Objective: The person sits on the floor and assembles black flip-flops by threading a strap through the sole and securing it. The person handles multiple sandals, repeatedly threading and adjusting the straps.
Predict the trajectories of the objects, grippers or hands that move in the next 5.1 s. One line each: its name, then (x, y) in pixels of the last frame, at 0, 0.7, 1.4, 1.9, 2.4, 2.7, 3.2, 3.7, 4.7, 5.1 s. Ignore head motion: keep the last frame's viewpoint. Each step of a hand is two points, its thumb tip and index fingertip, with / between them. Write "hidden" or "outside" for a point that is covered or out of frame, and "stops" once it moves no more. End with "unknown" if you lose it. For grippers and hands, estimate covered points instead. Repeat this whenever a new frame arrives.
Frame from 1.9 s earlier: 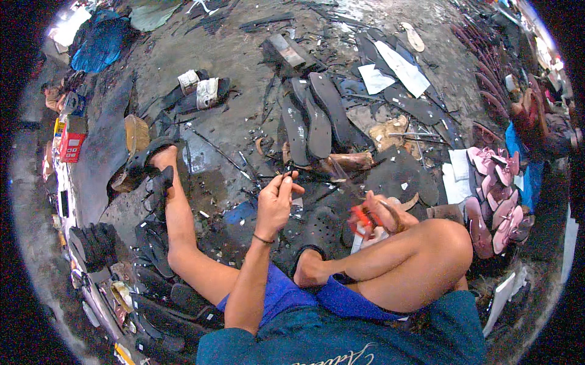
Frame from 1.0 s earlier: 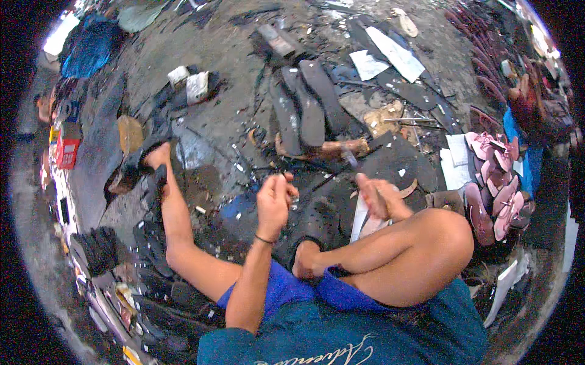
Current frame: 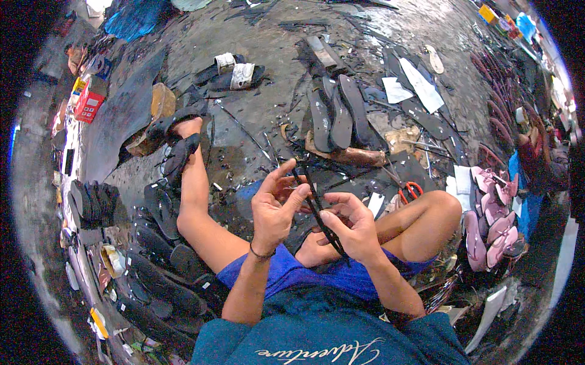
black flip-flop sole with rectangular sticker: (340, 115) (340, 115) (336, 109) (298, 191) (266, 249) (258, 251) (243, 264) (253, 262) (266, 260) (269, 260)
black flip-flop strap: (317, 208) (313, 215) (352, 183) (359, 197) (278, 231) (276, 244) (271, 257) (274, 264) (290, 259) (297, 258)
left hand: (302, 186)/(289, 160) (301, 186)/(295, 170) (338, 126)/(322, 113) (305, 192)/(287, 169) (265, 245)/(254, 219) (263, 257)/(256, 238) (255, 270)/(240, 253) (256, 274)/(245, 251) (266, 274)/(258, 248) (268, 273)/(260, 247)
right hand: (324, 213)/(323, 204) (317, 217)/(313, 210) (348, 174)/(348, 167) (353, 172)/(353, 164) (273, 229)/(273, 224) (268, 240)/(268, 237) (262, 260)/(267, 252) (267, 271)/(270, 261) (279, 259)/(285, 252) (291, 259)/(288, 253)

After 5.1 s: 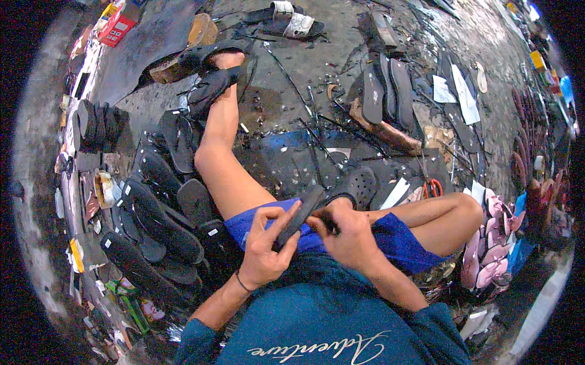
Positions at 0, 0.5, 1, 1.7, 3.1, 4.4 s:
black flip-flop sole with rectangular sticker: (299, 217) (334, 247) (290, 180) (293, 144) (258, 206) (298, 221)
black flip-flop strap: (324, 222) (321, 189) (317, 160) (331, 127) (327, 202) (326, 216)
left hand: (292, 231)/(294, 200) (321, 262)/(316, 251) (297, 219)/(288, 210) (304, 201)/(294, 176) (222, 192)/(222, 183) (298, 228)/(299, 200)
right hand: (318, 221)/(318, 214) (346, 253)/(347, 237) (328, 184)/(328, 169) (322, 187)/(330, 181) (315, 193)/(317, 177) (313, 220)/(314, 210)

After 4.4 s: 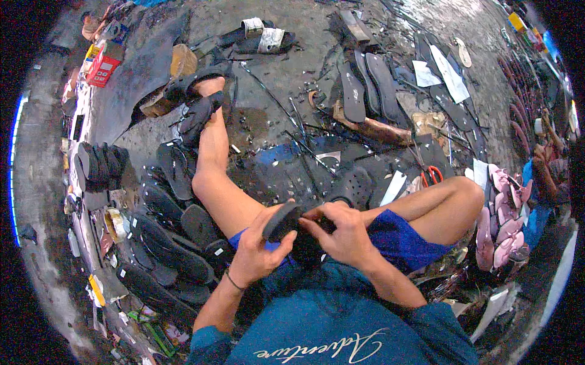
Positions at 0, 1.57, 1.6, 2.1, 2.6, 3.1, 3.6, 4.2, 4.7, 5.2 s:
black flip-flop sole with rectangular sticker: (291, 232) (260, 168) (255, 162) (176, 170) stops
black flip-flop sole with round sticker: (353, 93) (353, 93) (353, 93) (296, 98) (244, 230) (246, 239) (246, 239) (246, 239) (246, 239) (259, 218)
black flip-flop strap: (318, 224) (261, 157) (253, 150) (176, 166) stops
black flip-flop strap: hidden hidden hidden hidden (317, 122) (325, 112) (283, 156) (288, 193) (271, 184) (284, 180)
left hand: (293, 238)/(290, 211) (264, 186)/(254, 162) (260, 182)/(249, 158) (200, 194)/(177, 181) (227, 217)/(203, 202) (216, 146)/(210, 140) (239, 146)/(232, 136) (263, 153)/(259, 140) (261, 195)/(247, 173) (250, 209)/(236, 193)
right hand: (307, 228)/(307, 219) (284, 182)/(280, 184) (279, 177)/(273, 179) (313, 121)/(315, 107) (320, 127)/(322, 125) (330, 122)/(331, 113) (279, 137)/(281, 132) (277, 174)/(278, 169) (274, 188)/(272, 178) (282, 183)/(279, 173)

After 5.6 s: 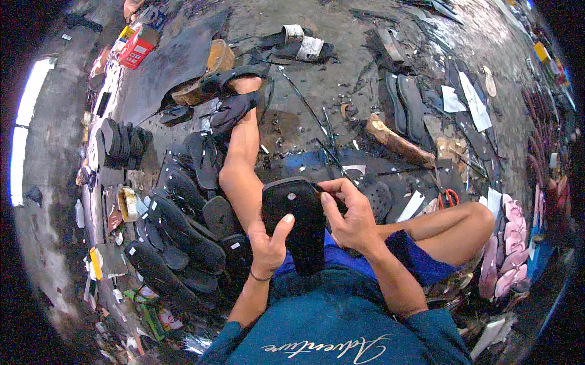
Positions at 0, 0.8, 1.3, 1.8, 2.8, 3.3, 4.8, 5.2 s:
black flip-flop sole with round sticker: (299, 222) (313, 216) (308, 209) (307, 205) (364, 170) (307, 237) (332, 247) (305, 236)
black flip-flop strap: (327, 194) (333, 217) (330, 221) (328, 220) (378, 183) (331, 240) (352, 252) (363, 202)
left hand: (288, 216)/(284, 197) (305, 234)/(305, 207) (304, 229)/(301, 198) (304, 228)/(302, 202) (357, 193)/(365, 162) (307, 253)/(306, 221) (328, 266)/(314, 253) (281, 276)/(276, 254)
right hand: (323, 195)/(324, 187) (322, 221)/(327, 215) (314, 217)/(319, 212) (317, 221)/(318, 213) (361, 186)/(362, 175) (316, 246)/(322, 237) (351, 255)/(354, 243) (370, 203)/(376, 197)

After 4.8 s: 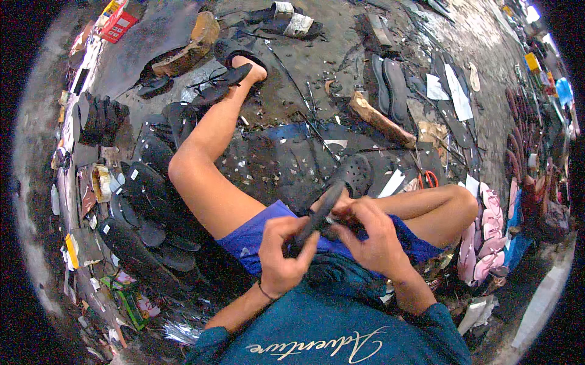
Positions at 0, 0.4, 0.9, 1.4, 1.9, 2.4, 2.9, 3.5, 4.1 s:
black flip-flop sole with round sticker: (318, 217) (288, 206) (269, 150) (269, 148) (276, 150) (284, 160) (286, 158) (294, 170) (280, 216)
black flip-flop strap: (340, 222) (349, 172) (302, 125) (306, 141) (311, 135) (318, 142) (320, 141) (332, 159) (306, 213)
left hand: (314, 237)/(300, 223) (264, 249)/(258, 226) (285, 191)/(276, 171) (293, 202)/(281, 183) (297, 200)/(285, 184) (297, 204)/(289, 188) (299, 202)/(289, 188) (292, 217)/(283, 197) (278, 209)/(270, 194)
right hand: (338, 225)/(341, 211) (356, 173)/(362, 168) (315, 196)/(318, 190) (311, 200)/(320, 194) (315, 198)/(322, 194) (315, 209)/(317, 202) (315, 207)/(321, 199) (324, 199)/(329, 185) (310, 218)/(313, 210)

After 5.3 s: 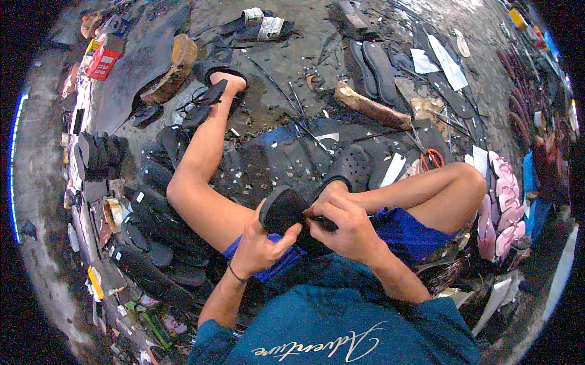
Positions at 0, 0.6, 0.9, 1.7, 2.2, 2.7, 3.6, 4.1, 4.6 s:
black flip-flop sole with round sticker: (291, 219) (298, 219) (295, 185) (247, 174) (112, 155) hidden hidden hidden hidden
black flip-flop sole: (365, 71) (365, 71) (365, 71) (365, 71) (365, 71) (247, 120) (291, 167) (292, 172) (295, 168)
black flip-flop strap: (318, 221) (325, 215) (326, 170) (243, 161) (110, 150) hidden hidden hidden hidden
black flip-flop strap: (311, 134) (311, 134) (311, 134) (311, 134) (311, 134) (303, 142) (286, 159) (311, 164) hidden
long black flip-flop strap: (272, 82) (272, 82) (272, 82) (272, 82) (272, 82) (272, 82) (272, 82) (276, 81) (285, 110)
left hand: (299, 230)/(290, 204) (302, 226)/(296, 198) (289, 213)/(266, 184) (258, 197)/(250, 180) (133, 182)/(106, 174) (241, 126)/(221, 120) (256, 124)/(253, 116) (295, 147)/(287, 139) (281, 99)/(286, 97)
right hand: (309, 225)/(314, 213) (312, 220)/(316, 206) (328, 171)/(343, 139) (276, 199)/(269, 194) (319, 91)/(323, 82) (283, 128)/(287, 98) (298, 169)/(299, 169) (298, 106)/(301, 102) (317, 145)/(316, 144)

